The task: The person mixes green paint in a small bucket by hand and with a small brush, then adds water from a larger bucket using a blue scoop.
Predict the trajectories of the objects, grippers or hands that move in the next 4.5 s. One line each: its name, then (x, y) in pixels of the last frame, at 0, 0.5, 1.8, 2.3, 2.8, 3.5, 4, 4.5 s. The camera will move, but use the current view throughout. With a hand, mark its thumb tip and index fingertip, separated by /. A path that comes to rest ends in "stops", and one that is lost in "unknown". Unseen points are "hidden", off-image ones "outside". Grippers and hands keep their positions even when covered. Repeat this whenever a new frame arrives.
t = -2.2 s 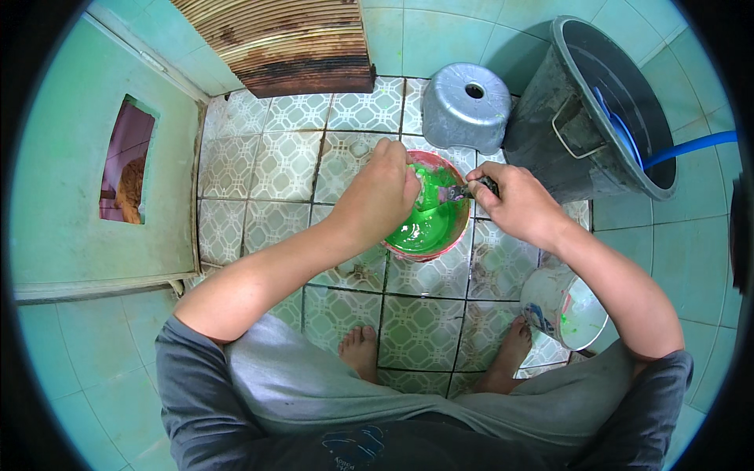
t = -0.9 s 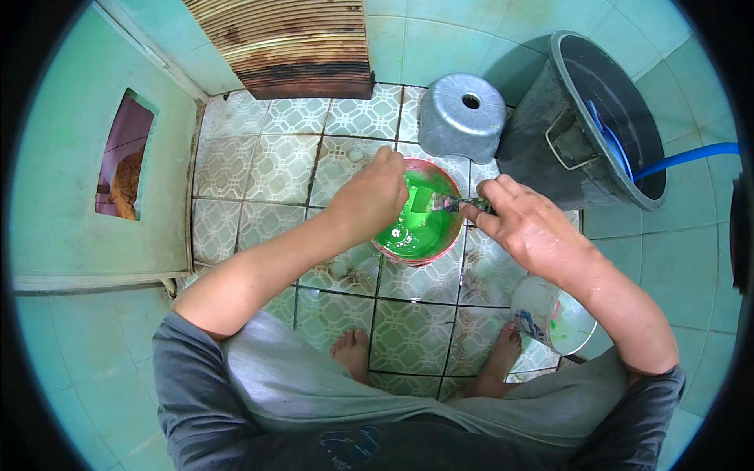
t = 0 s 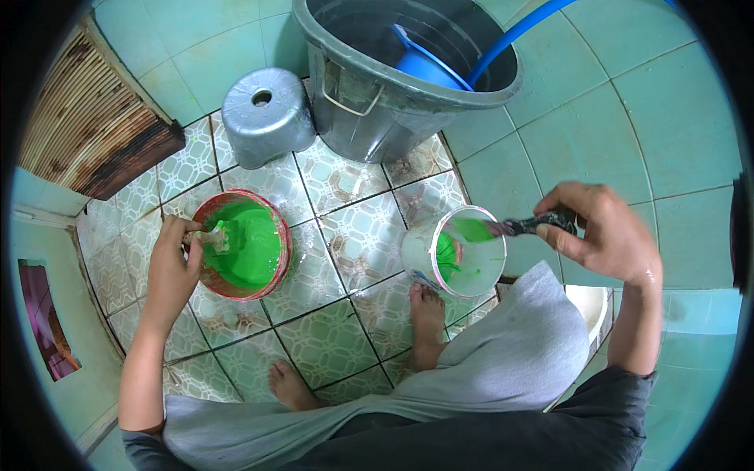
black-handled putty knife: (514, 226) (483, 257) (478, 250) stops
small wooden paintbrush: (210, 238) (220, 235) (232, 231) (229, 230) stops
left hand: (194, 240)/(192, 231) (205, 236)/(203, 226) (213, 228)/(208, 221) (210, 221)/(201, 210) (195, 211)/(198, 211) (233, 230)/(239, 241) (315, 232)/(321, 233) (386, 190)/(378, 202)
right hand: (542, 230)/(542, 213) (499, 257)/(507, 244) (506, 252)/(519, 220) (507, 243)/(518, 211) (510, 259)/(520, 228) (518, 109)/(511, 109) (443, 65)/(455, 59) (432, 73)/(440, 62)

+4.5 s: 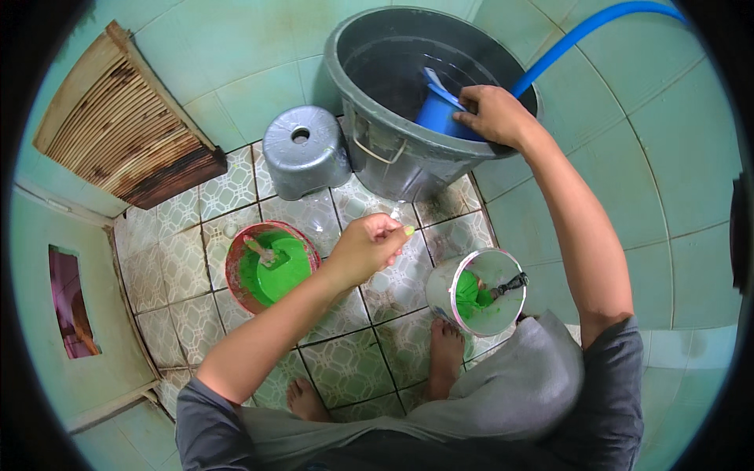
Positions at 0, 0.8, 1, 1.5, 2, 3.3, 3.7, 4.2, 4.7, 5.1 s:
blue plastic water scoop: (448, 115) (471, 70) (472, 78) (470, 83) (467, 88) (475, 86) (481, 88) (476, 93) (475, 90) (483, 51)
left hand: (409, 233)/(403, 244) (415, 200)/(411, 204) (425, 183)/(424, 192) (438, 179)/(441, 173) (430, 172)/(434, 180) (450, 164)/(454, 182) (465, 142)/(461, 160) (467, 142)/(460, 160) (471, 137)/(461, 157) (465, 83)/(464, 96)
right hand: (457, 120)/(465, 108) (496, 124)/(496, 115) (490, 148)/(482, 133) (482, 165)/(472, 151) (475, 178)/(468, 160) (481, 163)/(478, 150) (482, 169)/(480, 157) (470, 178)/(453, 184) (471, 169)/(455, 174) (448, 203)/(442, 200)

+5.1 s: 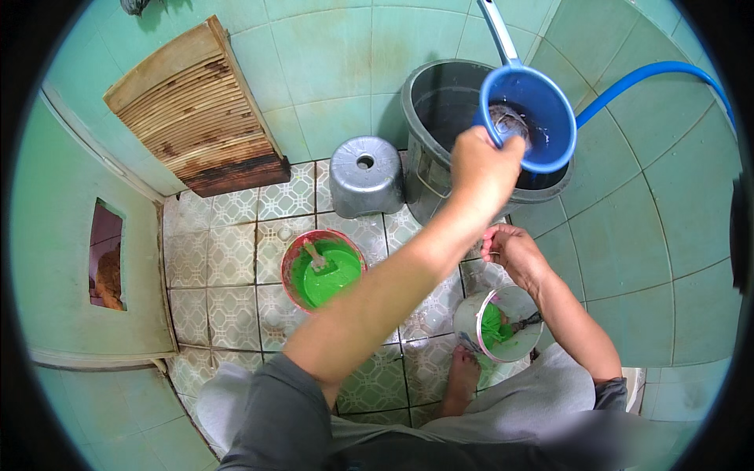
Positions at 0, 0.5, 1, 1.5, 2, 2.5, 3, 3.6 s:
black-handled putty knife: (523, 323) (523, 323) (523, 323) (523, 323) (523, 323) (489, 328) (330, 463) outside
blue plastic water scoop: (527, 118) (376, 54) (347, 133) (367, 139) stops
small white paint bucket: (500, 323) (500, 323) (500, 323) (500, 323) (499, 314) (456, 333) outside outside
left hand: (512, 140)/(510, 150) (342, 55)/(343, 75) (340, 145)/(344, 154) (367, 157)/(371, 163) (258, 285)/(269, 294) (400, 470)/(396, 470) outside outside
right hand: (488, 239)/(483, 235) (483, 239)/(480, 255) (476, 265)/(474, 269) (520, 276)/(511, 271) (536, 304)/(524, 297) (503, 304)/(499, 296) (376, 437)/(368, 426) (374, 376)/(375, 375)

